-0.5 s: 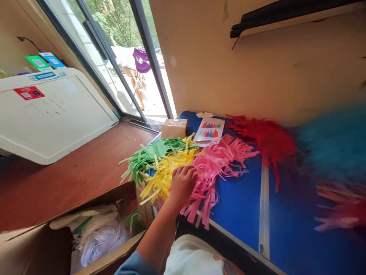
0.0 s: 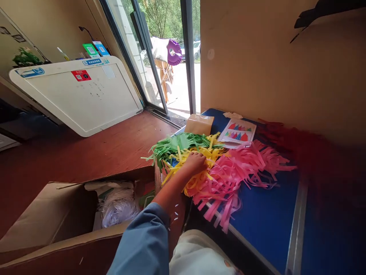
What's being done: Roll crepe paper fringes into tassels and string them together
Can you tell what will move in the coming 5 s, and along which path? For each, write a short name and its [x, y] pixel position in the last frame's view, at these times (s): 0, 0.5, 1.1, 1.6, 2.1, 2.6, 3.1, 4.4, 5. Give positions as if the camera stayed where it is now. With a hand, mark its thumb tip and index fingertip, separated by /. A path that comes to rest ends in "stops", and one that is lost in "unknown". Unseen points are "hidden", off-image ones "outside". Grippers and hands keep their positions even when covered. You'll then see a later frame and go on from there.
stack of yellow crepe paper fringes: [197, 170] [199, 166] [195, 164] [196, 165] [196, 163] [198, 160] [195, 164] [197, 160] [196, 160]
left hand: [206, 165]/[205, 162] [197, 148]/[201, 145] [198, 163]/[198, 160] [192, 168]/[192, 170] [189, 168]/[194, 168] [202, 171]/[201, 170] [188, 156]/[187, 149] [194, 168]/[191, 160] [190, 171]/[188, 163]

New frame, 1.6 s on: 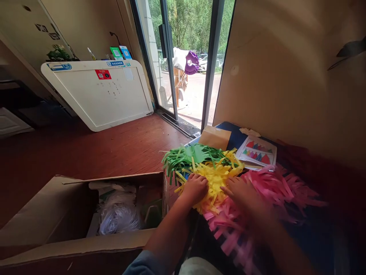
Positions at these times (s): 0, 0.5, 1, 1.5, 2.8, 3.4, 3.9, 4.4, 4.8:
left hand: [208, 185]/[207, 186] [206, 184]/[210, 185] [219, 190]/[218, 189] [205, 170]/[204, 163] [210, 185]/[206, 175] [205, 187]/[203, 178] [199, 188]/[200, 179] [191, 191]/[193, 183] [188, 196]/[194, 187]
right hand: [223, 185]/[226, 183] [215, 190]/[216, 188] [227, 184]/[228, 182] [223, 194]/[218, 194] [223, 183]/[220, 183] [217, 182]/[216, 181] [215, 182]/[212, 183] stops

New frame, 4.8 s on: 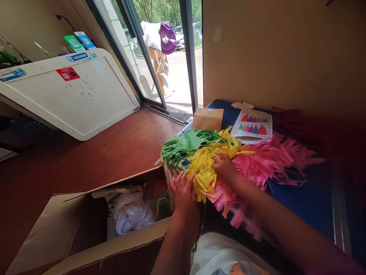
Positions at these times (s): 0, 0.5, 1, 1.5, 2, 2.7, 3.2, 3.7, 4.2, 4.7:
yellow fringed crepe paper sheet: hidden hidden hidden hidden [206, 155] [206, 158] [206, 154] [217, 146] [345, 35] outside
stack of yellow crepe paper fringes: [208, 163] [206, 163] [206, 163] [210, 156] [204, 161] [202, 166] [201, 164] [205, 169] [201, 158] [204, 155]
left hand: [190, 185]/[194, 175] [189, 185]/[191, 176] [198, 192]/[200, 183] [240, 208]/[244, 193] [222, 170]/[223, 163] [224, 172]/[230, 166] [227, 175]/[222, 162] [253, 175]/[255, 167] [228, 162]/[215, 156] outside
right hand: [214, 166]/[213, 166] [209, 164]/[207, 163] [218, 159]/[215, 157] [228, 136]/[227, 138] [227, 153]/[224, 142] [221, 153]/[226, 149] [218, 143]/[225, 148] [233, 121]/[229, 122] outside outside

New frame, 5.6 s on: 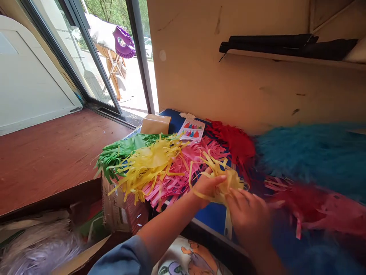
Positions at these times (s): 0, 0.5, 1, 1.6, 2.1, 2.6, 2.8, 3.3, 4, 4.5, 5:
yellow fringed crepe paper sheet: [225, 186] [224, 186] [228, 194] [231, 195] [234, 195] [229, 210] [229, 212] [230, 214] [232, 212] [230, 207] [230, 203]
left hand: [226, 173]/[225, 167] [211, 172]/[210, 167] [217, 181]/[214, 175] [186, 150]/[188, 149] [230, 239]/[233, 215] [222, 239]/[226, 226] [219, 238]/[223, 232] [223, 243]/[227, 231] [227, 208]/[220, 208] [224, 199]/[220, 196] [218, 196]/[219, 195]
right hand: [234, 201]/[226, 195] [219, 189]/[216, 194] unknown

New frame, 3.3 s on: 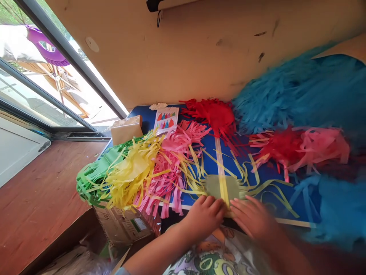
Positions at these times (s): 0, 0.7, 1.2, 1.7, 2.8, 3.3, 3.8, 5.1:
yellow fringed crepe paper sheet: [222, 189] [224, 187] [222, 183] [222, 178] [220, 175] [228, 175] stops
left hand: [222, 218]/[224, 206] [218, 186]/[213, 188] [214, 179]/[210, 176] [209, 178]/[209, 175] [232, 196]/[223, 173] [229, 215]/[224, 179] [230, 219]/[225, 180] [222, 189]/[226, 183]
right hand: [236, 215]/[229, 209] [231, 184]/[232, 190] [230, 176]/[231, 179] [228, 169]/[230, 172] [229, 165]/[229, 161] [237, 181]/[234, 175] [263, 193]/[287, 173] [244, 187]/[233, 183]

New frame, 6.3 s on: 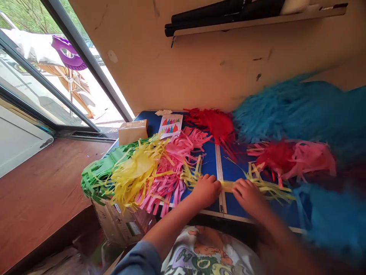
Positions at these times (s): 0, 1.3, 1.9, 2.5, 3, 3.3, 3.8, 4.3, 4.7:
yellow fringed crepe paper sheet: [227, 186] [225, 183] [218, 183] [222, 186] [221, 184] [221, 183] [224, 181] [223, 183] [225, 186]
left hand: [221, 188]/[217, 188] [219, 183]/[218, 174] [219, 204]/[212, 180] [214, 196]/[210, 182] [214, 188]/[213, 187] [215, 188]/[215, 184] [215, 185]/[218, 181] [219, 183]/[220, 181] [213, 186]/[215, 184]
right hand: [234, 188]/[234, 191] [237, 177]/[236, 174] [220, 185]/[222, 168] [232, 194]/[233, 189] [227, 188]/[227, 188] [228, 186]/[226, 187] [234, 186]/[231, 186] [226, 184]/[226, 186] [240, 191]/[238, 193]

